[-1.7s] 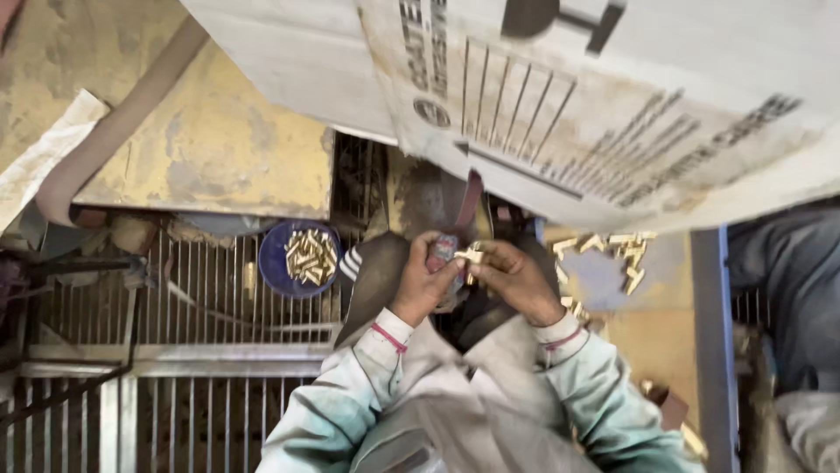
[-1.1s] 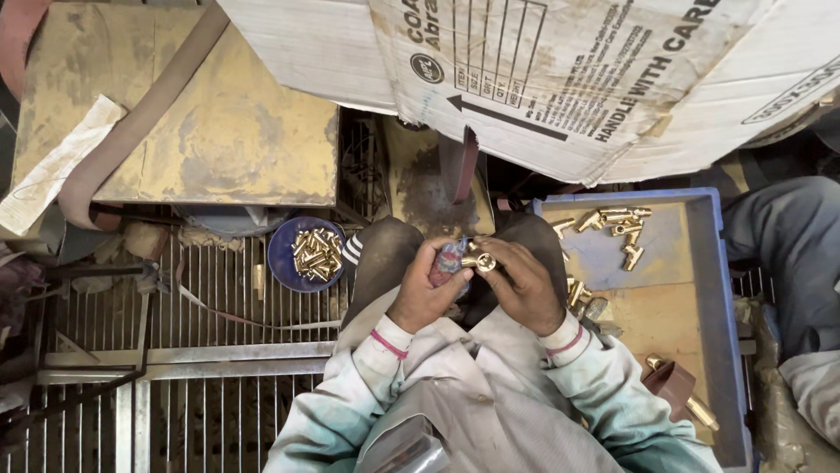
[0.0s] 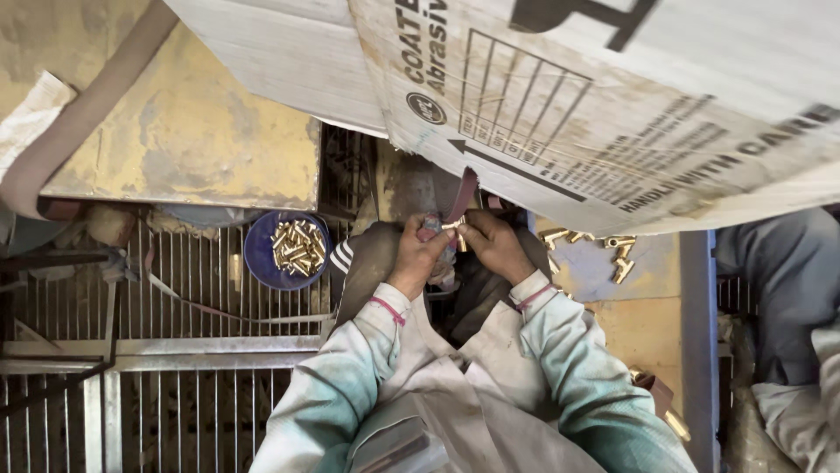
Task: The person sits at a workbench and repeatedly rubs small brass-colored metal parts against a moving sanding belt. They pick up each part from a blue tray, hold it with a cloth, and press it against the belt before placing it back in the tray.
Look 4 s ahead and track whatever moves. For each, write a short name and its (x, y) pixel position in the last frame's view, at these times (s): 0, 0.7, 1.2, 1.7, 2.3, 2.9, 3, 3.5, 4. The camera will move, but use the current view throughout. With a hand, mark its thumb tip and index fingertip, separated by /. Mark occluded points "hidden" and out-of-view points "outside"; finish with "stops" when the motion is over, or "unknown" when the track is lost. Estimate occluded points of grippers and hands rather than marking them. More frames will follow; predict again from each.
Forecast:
cloth-wrapped holding tool: (430, 234) (433, 296) (441, 270) (434, 232) (432, 228) (433, 226) (432, 226) (425, 260) (370, 328)
brass tee fitting: (457, 230) (467, 302) (467, 274) (463, 235) (460, 227) (457, 229) (459, 229) (460, 278) (386, 302)
left hand: (449, 234)/(437, 221) (451, 300)/(448, 287) (452, 277)/(441, 253) (451, 235)/(444, 223) (450, 231)/(438, 218) (449, 228)/(440, 217) (447, 228)/(439, 217) (424, 268)/(422, 236) (373, 319)/(380, 306)
right hand: (459, 226)/(457, 213) (483, 304)/(475, 282) (483, 282)/(477, 266) (477, 241)/(468, 221) (463, 232)/(464, 216) (467, 219)/(463, 211) (467, 216)/(460, 219) (474, 289)/(486, 269) (415, 340)/(410, 318)

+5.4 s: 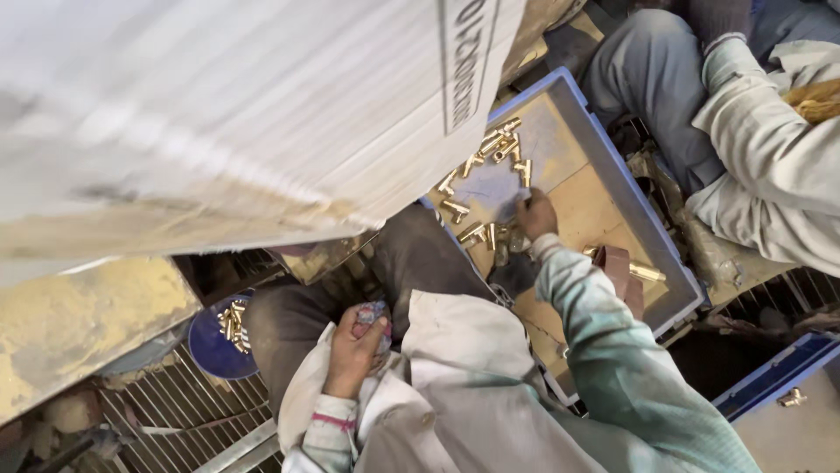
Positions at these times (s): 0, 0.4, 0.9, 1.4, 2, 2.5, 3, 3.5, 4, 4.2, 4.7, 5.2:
cloth-wrapped holding tool: (373, 321) (374, 329) (365, 326) (336, 334) (330, 293) (320, 270) (320, 269) (322, 266) (320, 281) (325, 302) (329, 312) (318, 278)
brass tee fitting: (524, 171) (520, 183) (471, 242) (370, 316) (350, 280) (344, 254) (344, 254) (349, 257) (347, 270) (356, 280) (360, 299) (345, 267)
left hand: (382, 321)/(379, 310) (388, 327)/(385, 317) (374, 324)/(372, 310) (353, 336)/(345, 316) (342, 296)/(330, 280) (337, 265)/(325, 256) (336, 264)/(323, 254) (337, 260)/(325, 252) (342, 279)/(318, 267) (352, 307)/(317, 281) (346, 311)/(334, 291) (334, 272)/(323, 263)
right hand: (515, 194)/(527, 184) (511, 181)/(523, 181) (478, 233)/(462, 239) (371, 335)/(356, 312) (355, 283)/(336, 276) (352, 257)/(334, 251) (346, 259)/(339, 245) (341, 249)/(342, 253) (348, 272)/(341, 266) (365, 297)/(351, 275) (372, 312)/(350, 293) (356, 269)/(331, 258)

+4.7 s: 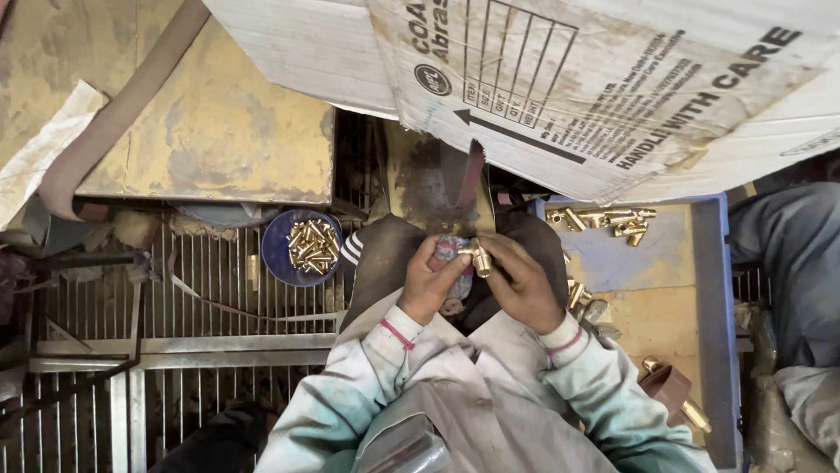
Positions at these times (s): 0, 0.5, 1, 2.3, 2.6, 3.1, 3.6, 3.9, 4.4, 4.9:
cloth-wrapped holding tool: (448, 252) (439, 223) (439, 219) (437, 234) (424, 252) (354, 300) (322, 280) (456, 288) (473, 294) (473, 281)
brass tee fitting: (478, 256) (466, 226) (467, 216) (471, 241) (457, 271) (347, 270) hidden hidden hidden hidden
left hand: (465, 258)/(460, 238) (457, 226)/(449, 215) (455, 222)/(444, 208) (449, 247)/(436, 222) (420, 256)/(426, 228) (341, 285)/(347, 274) (322, 269)/(320, 263) (464, 294)/(463, 275) (485, 306)/(484, 288) (480, 288)/(480, 272)
right hand: (490, 271)/(485, 244) (480, 232)/(472, 211) (467, 223)/(468, 206) (483, 243)/(485, 228) (464, 288)/(480, 279) (428, 313)/(426, 291) (499, 286)/(499, 272) (602, 257)/(613, 248) (575, 288)/(591, 268) (614, 275)/(606, 254)

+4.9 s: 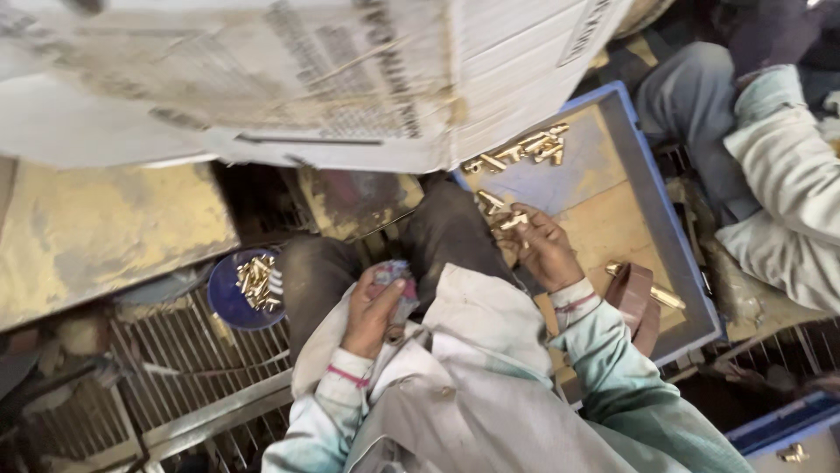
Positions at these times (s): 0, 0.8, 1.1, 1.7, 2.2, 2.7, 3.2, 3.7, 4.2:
cloth-wrapped holding tool: (392, 280) (365, 279) (359, 250) (351, 235) (351, 234) (350, 232) (352, 241) (361, 276) (351, 270)
brass tee fitting: (513, 222) (388, 269) (378, 243) (373, 224) (371, 227) (374, 229) (376, 235) (388, 266) (379, 265)
left hand: (400, 285)/(397, 268) (382, 282)/(374, 265) (372, 254)/(359, 239) (367, 232)/(359, 222) (366, 231)/(358, 223) (365, 229)/(356, 220) (368, 237)/(355, 231) (384, 283)/(367, 257) (365, 268)/(361, 254)
right hand: (522, 224)/(511, 207) (391, 272)/(382, 256) (386, 245)/(374, 231) (384, 228)/(375, 216) (376, 229)/(373, 216) (373, 220)/(368, 219) (375, 223)/(372, 233) (393, 272)/(382, 252) (399, 274)/(382, 250)

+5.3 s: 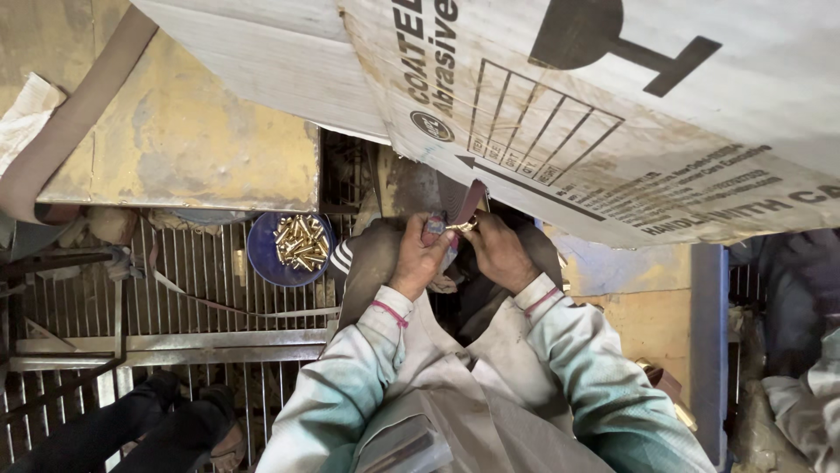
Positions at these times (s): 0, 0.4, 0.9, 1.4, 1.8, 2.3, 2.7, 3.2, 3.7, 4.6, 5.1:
cloth-wrapped holding tool: (434, 230) (434, 228) (429, 228) (426, 270) (384, 317) (412, 312) (448, 303) (458, 296) (488, 325) (445, 274) (437, 241)
brass tee fitting: (463, 226) (459, 229) (457, 228) (469, 285) (402, 296) hidden hidden hidden hidden hidden hidden
brass tee fitting: hidden hidden hidden hidden hidden hidden (568, 274) (573, 271) (511, 314) (473, 275) (464, 242)
left hand: (450, 233)/(441, 219) (450, 232)/(443, 221) (446, 230)/(437, 220) (431, 285)/(424, 250) (387, 308)/(391, 295) (423, 319)/(421, 295) (460, 311)/(457, 292) (469, 306)/(466, 287) (497, 348)/(494, 310) (458, 284)/(448, 264) (454, 246)/(447, 232)
right hand: (469, 234)/(471, 215) (465, 228)/(466, 218) (464, 215)/(459, 224) (481, 297)/(498, 282) (441, 330)/(439, 314) (519, 290)/(514, 280) (585, 289)/(596, 272) (568, 277)/(575, 270) (525, 306)/(506, 291) (485, 281)/(483, 265) (479, 247)/(471, 230)

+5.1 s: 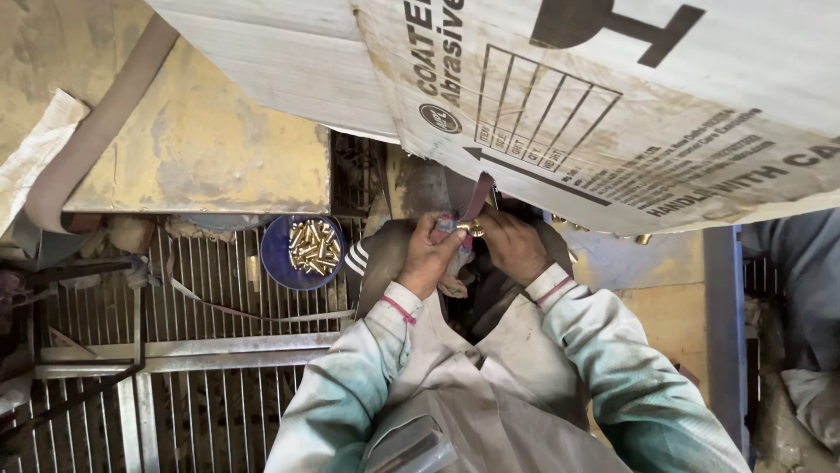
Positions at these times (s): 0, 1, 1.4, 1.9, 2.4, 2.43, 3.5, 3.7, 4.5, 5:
cloth-wrapped holding tool: (445, 229) (442, 225) (440, 225) (445, 236) (455, 281) (455, 285) (451, 240) (442, 231) stops
brass tee fitting: (471, 227) (467, 227) (466, 232) (473, 242) (487, 280) (482, 290) (477, 249) (472, 237) (464, 227) (460, 231)
left hand: (462, 233)/(454, 220) (458, 227)/(450, 215) (458, 227)/(449, 216) (463, 243)/(448, 225) (474, 296)/(463, 266) (471, 297)/(461, 268) (463, 250)/(456, 234) (461, 237)/(454, 224) (455, 232)/(445, 220) (454, 230)/(447, 220)
right hand: (487, 232)/(478, 215) (471, 227)/(470, 217) (472, 219)/(465, 226) (480, 239)/(475, 234) (487, 293)/(484, 266) (488, 294)/(481, 273) (495, 256)/(484, 237) (488, 243)/(478, 225) (469, 232)/(473, 216) (468, 222)/(470, 202)

